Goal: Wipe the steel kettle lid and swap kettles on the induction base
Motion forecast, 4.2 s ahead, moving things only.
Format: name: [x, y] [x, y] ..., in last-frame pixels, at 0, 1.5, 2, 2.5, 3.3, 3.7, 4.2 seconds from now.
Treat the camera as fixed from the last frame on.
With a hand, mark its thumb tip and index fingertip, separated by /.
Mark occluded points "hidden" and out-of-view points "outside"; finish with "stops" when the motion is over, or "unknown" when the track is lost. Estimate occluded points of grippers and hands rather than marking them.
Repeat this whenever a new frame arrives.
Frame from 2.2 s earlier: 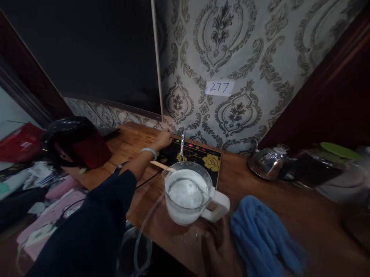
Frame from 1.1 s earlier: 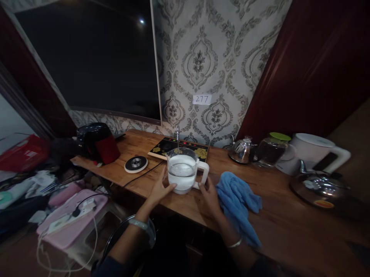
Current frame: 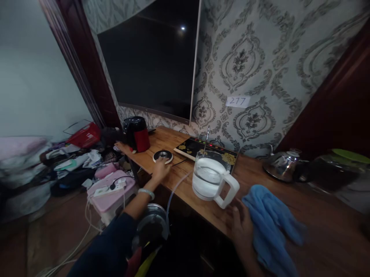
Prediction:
round steel and white kettle lid: [163, 157] [164, 156] [158, 156] [161, 185] [180, 205] [166, 218] [161, 215]
blue cloth: [271, 225] [271, 225] [271, 225] [266, 216] [244, 232] [190, 214] [199, 202]
left hand: [171, 165]/[170, 160] [162, 153]/[159, 155] [155, 151]/[154, 153] [154, 181]/[155, 175] [174, 198]/[176, 193] [167, 209]/[167, 201] [161, 205]/[162, 200]
right hand: [235, 206]/[233, 200] [229, 207]/[229, 202] [228, 207]/[228, 201] [252, 205]/[262, 191] [245, 237]/[252, 216] [191, 198]/[193, 189] [197, 198]/[201, 183]

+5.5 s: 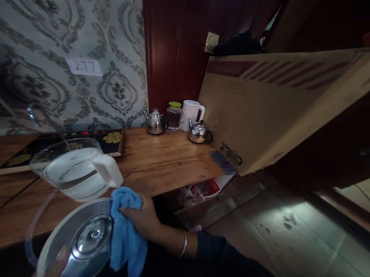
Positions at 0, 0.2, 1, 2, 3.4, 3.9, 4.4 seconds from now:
round steel and white kettle lid: hidden hidden [88, 243] [66, 259] [57, 272] [43, 265] [56, 270]
blue cloth: [127, 231] [115, 215] [136, 218] [117, 229] [109, 236] [98, 251] [112, 228]
right hand: [116, 209]/[121, 199] [107, 228]/[109, 202] [129, 196]/[131, 189] [104, 209]/[112, 203] [87, 224]/[98, 215] [89, 225]/[95, 218] [100, 209]/[106, 204]

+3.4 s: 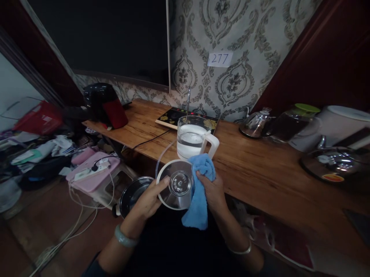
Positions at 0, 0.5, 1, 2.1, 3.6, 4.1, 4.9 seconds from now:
round steel and white kettle lid: [177, 185] [175, 176] [178, 183] [175, 175] [165, 184] [165, 186] [173, 178]
blue cloth: [200, 189] [191, 192] [202, 186] [195, 193] [179, 172] [190, 184] [194, 187]
left hand: [172, 177]/[177, 175] [170, 176]/[174, 167] [170, 172]/[175, 173] [159, 163]/[169, 162] [156, 167]/[168, 164] [153, 169]/[163, 167] [165, 172]/[167, 165]
right hand: [195, 171]/[198, 170] [196, 172]/[194, 170] [204, 167]/[203, 167] [197, 173]/[196, 171] [173, 194]/[173, 166] [185, 165]/[183, 160] [190, 170]/[193, 170]

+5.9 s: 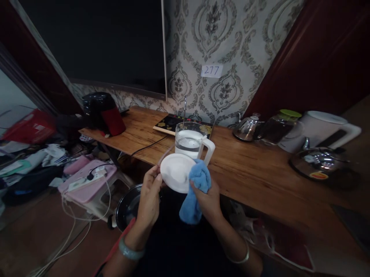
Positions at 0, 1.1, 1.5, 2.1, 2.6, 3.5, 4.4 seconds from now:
round steel and white kettle lid: [177, 172] [166, 191] [171, 188] [179, 182] [173, 178] [170, 170] [176, 188]
blue cloth: [195, 191] [177, 185] [194, 195] [199, 195] [204, 185] [184, 190] [195, 189]
left hand: [162, 174]/[159, 167] [175, 184]/[174, 177] unknown
right hand: [190, 180]/[192, 173] [171, 193]/[171, 165] [195, 174]/[191, 175] [196, 173]/[196, 176] [202, 180]/[202, 174] [183, 197]/[177, 174] [194, 179]/[193, 169]

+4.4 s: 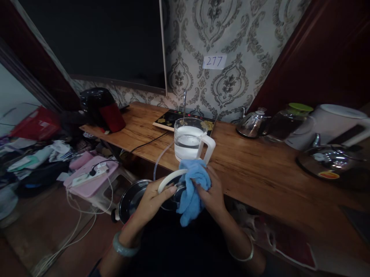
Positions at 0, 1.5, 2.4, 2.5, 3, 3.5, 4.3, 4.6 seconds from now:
round steel and white kettle lid: [173, 187] [161, 174] [167, 168] [164, 168] [163, 177] [170, 194] [170, 182] [176, 190]
blue cloth: [193, 189] [185, 183] [169, 196] [170, 195] [199, 185] [195, 201] [202, 193] [196, 188]
left hand: [177, 187]/[178, 185] [155, 170]/[157, 167] [158, 172]/[162, 173] [153, 170]/[157, 167] [154, 169]/[159, 166] [172, 179]/[176, 177] [166, 176]/[167, 172] [176, 184]/[178, 179]
right hand: [192, 178]/[191, 168] [189, 197]/[177, 179] [176, 202]/[163, 183] [179, 202]/[164, 187] [206, 179]/[201, 169] [185, 185]/[183, 171] [202, 179]/[202, 169] [191, 184]/[186, 165]

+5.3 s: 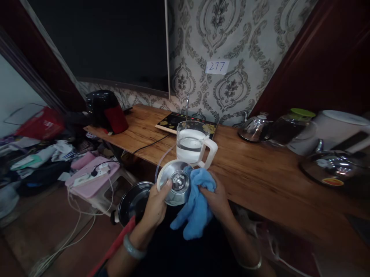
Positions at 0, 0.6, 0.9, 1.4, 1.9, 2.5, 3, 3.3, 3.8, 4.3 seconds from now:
round steel and white kettle lid: [176, 182] [178, 192] [174, 181] [179, 195] [176, 187] [167, 177] [167, 174] [173, 173] [175, 183] [169, 169]
blue cloth: [197, 204] [199, 188] [202, 212] [192, 188] [202, 186] [204, 210] [187, 206] [189, 209] [202, 193] [186, 209]
left hand: [174, 180]/[177, 177] [178, 184]/[180, 183] [172, 177]/[172, 177] [184, 189]/[186, 190] [175, 182]/[176, 181] [162, 174]/[163, 173] [162, 175]/[164, 173] [172, 183]/[173, 178] [174, 176]/[175, 176] [162, 168]/[162, 164]
right hand: [200, 185]/[200, 173] [199, 187]/[185, 179] [200, 203]/[189, 193] [195, 186]/[180, 182] [205, 184]/[195, 168] [202, 198]/[192, 187] [185, 191]/[184, 177] [190, 184]/[191, 174] [198, 184]/[195, 172] [185, 201]/[185, 187]

